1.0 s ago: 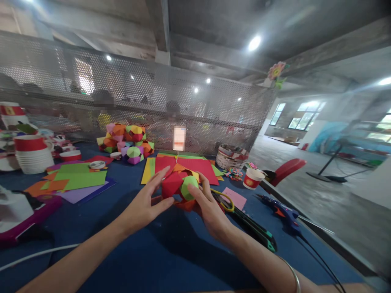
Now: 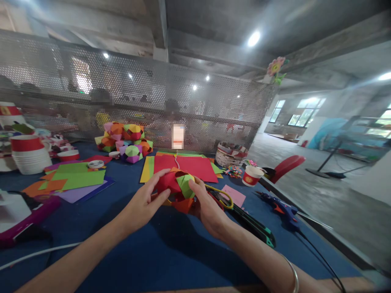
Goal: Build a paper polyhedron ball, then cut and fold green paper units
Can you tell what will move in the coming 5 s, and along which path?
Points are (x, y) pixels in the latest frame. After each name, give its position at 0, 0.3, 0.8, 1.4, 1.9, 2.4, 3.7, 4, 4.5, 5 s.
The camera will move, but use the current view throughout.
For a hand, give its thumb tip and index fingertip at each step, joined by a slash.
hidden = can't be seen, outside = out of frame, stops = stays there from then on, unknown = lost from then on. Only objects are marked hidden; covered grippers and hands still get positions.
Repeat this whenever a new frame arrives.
multicolored partial paper ball: (181, 190) (181, 190) (181, 189) (180, 186) (181, 185) (180, 187) (182, 187) (189, 193) stops
red folded paper unit: (168, 184) (168, 184) (166, 185) (164, 186) (160, 178) (153, 179) (155, 184) (161, 188) (187, 182) (178, 189)
left hand: (173, 188)/(173, 171) (173, 189)/(174, 171) (175, 196)/(171, 168) (170, 194)/(169, 169) (163, 180)/(164, 167) (151, 173)/(153, 172) (164, 182)/(158, 175) (171, 188)/(166, 182) (191, 189)/(185, 177) (183, 191)/(182, 185)
right hand: (188, 178)/(185, 175) (188, 178)/(184, 175) (187, 180)/(188, 174) (181, 187)/(192, 172) (185, 182)/(194, 170) (185, 182)/(192, 171) (193, 176)/(193, 171) (195, 175)/(191, 176) (192, 180)/(194, 188) (186, 189)/(186, 180)

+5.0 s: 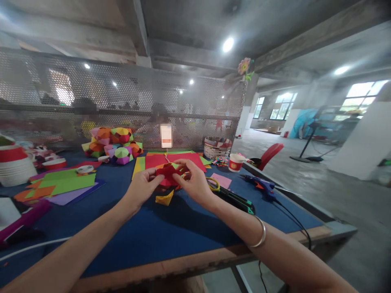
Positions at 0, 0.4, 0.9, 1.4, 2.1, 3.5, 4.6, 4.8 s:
red folded paper unit: (167, 176) (171, 178) (171, 178) (167, 178) (168, 182) (164, 181) (164, 183) (165, 185)
left hand: (171, 176)/(171, 173) (170, 169)/(172, 174) (170, 167)/(173, 175) (173, 177)/(169, 175) (174, 178)/(170, 180) (163, 174)/(163, 175) (172, 177)/(168, 178) (171, 178)/(169, 180)
right hand: (174, 174)/(173, 168) (177, 172)/(172, 172) (176, 174)/(176, 178) (171, 176)/(172, 177) (172, 177)/(169, 175) (164, 180)/(171, 185) (172, 180)/(168, 181) (171, 178)/(170, 177)

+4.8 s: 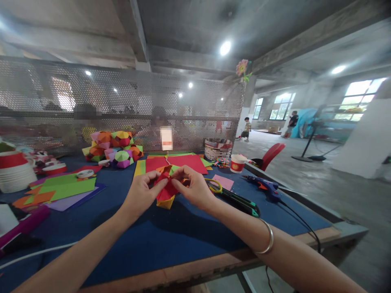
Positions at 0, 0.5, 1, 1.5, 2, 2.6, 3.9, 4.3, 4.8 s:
red folded paper unit: (166, 188) (165, 195) (168, 189) (164, 189) (162, 184) (155, 182) (148, 174) stops
blue hot glue gun: (265, 185) (265, 185) (265, 185) (263, 185) (257, 170) (178, 156) (172, 178) stops
left hand: (171, 181)/(169, 182) (169, 186)/(168, 189) (177, 186)/(173, 183) (169, 182)/(170, 181) (162, 177)/(163, 176) (167, 174)/(162, 180) (153, 169)/(153, 170) stops
right hand: (171, 180)/(170, 179) (172, 187)/(174, 191) (178, 177)/(179, 183) (261, 187)/(276, 197) (257, 181)/(263, 182) (166, 175)/(172, 171) (166, 184)/(171, 187) (166, 184)/(171, 189) (166, 184)/(174, 191)

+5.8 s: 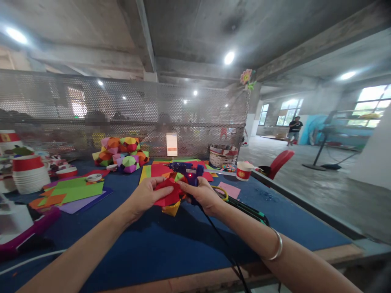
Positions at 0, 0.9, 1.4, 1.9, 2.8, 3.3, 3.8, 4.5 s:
red folded paper unit: (167, 193) (167, 195) (167, 194) (164, 191) (166, 189) (170, 193) (160, 183) (158, 184)
blue hot glue gun: (188, 173) (183, 180) (183, 181) (190, 174) (192, 174) (191, 174) (185, 180) (183, 184)
left hand: (177, 189)/(176, 190) (177, 193)/(175, 190) (176, 193)/(174, 190) (176, 190)/(174, 190) (173, 187)/(172, 185) (177, 193)/(175, 190) (165, 178)/(163, 178) (162, 179)/(159, 180)
right hand: (174, 181)/(179, 187) (175, 187)/(176, 187) (173, 189)/(174, 191) (176, 179)/(179, 185) (173, 186)/(180, 183) (176, 183)/(182, 186) (174, 185)/(175, 187) (172, 189)/(176, 193)

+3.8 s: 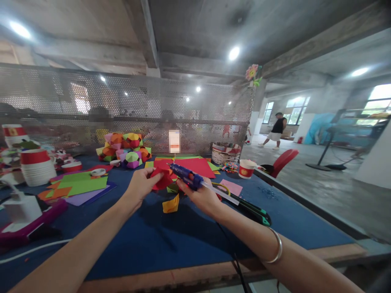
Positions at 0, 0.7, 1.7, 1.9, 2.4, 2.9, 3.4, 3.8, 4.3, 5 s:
red folded paper unit: (162, 178) (161, 179) (165, 180) (170, 188) (171, 191) (171, 191) (166, 190) stops
blue hot glue gun: (188, 177) (185, 181) (196, 169) (194, 171) (193, 173) (191, 175) (203, 166) (254, 176) (259, 192) (268, 195)
left hand: (168, 174)/(165, 174) (164, 174)/(162, 176) (173, 176)/(170, 174) (180, 184)/(178, 184) (182, 190)/(178, 186) (178, 192)/(177, 187) (174, 189)/(175, 187) (173, 188)/(173, 187) (174, 187)/(174, 187) (172, 188)/(170, 190)
right hand: (177, 181)/(178, 183) (174, 184)/(178, 189) (183, 173)/(185, 180) (178, 178)/(183, 180) (174, 186)/(182, 182) (178, 184)/(181, 183) (188, 172)/(193, 173) (239, 178)/(248, 182) (257, 186)/(275, 200) (173, 185)/(173, 192)

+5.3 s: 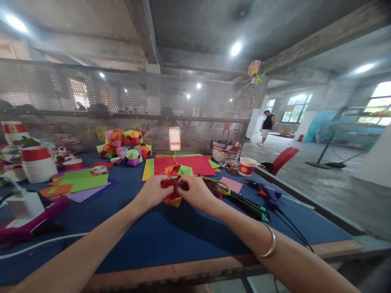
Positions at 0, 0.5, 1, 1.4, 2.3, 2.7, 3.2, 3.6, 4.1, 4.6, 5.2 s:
red folded paper unit: (170, 190) (167, 180) (168, 180) (172, 183) (175, 175) (167, 162) (163, 161) (165, 166) (167, 169) (168, 172) (169, 174)
yellow folded paper unit: (175, 203) (175, 203) (175, 203) (175, 203) (175, 203) (175, 203) (171, 202) (178, 172) (183, 174) (183, 176) (183, 177)
left hand: (174, 189)/(172, 192) (173, 176)/(170, 178) (172, 174)/(169, 174) (175, 176)/(174, 175) (177, 187)/(181, 166) (165, 165)/(168, 160) (163, 161)/(160, 162) (169, 171)/(174, 159) (173, 182)/(177, 162) (174, 184)/(179, 163) (175, 185)/(180, 164)
right hand: (177, 189)/(176, 192) (177, 174)/(182, 189) (170, 185)/(177, 195) (175, 187)/(180, 194) (175, 177)/(177, 187) (177, 172)/(174, 182) (171, 203)/(173, 202) (184, 164)/(183, 169) (186, 164)/(185, 167) (184, 164)/(185, 169) (182, 167)/(183, 170)

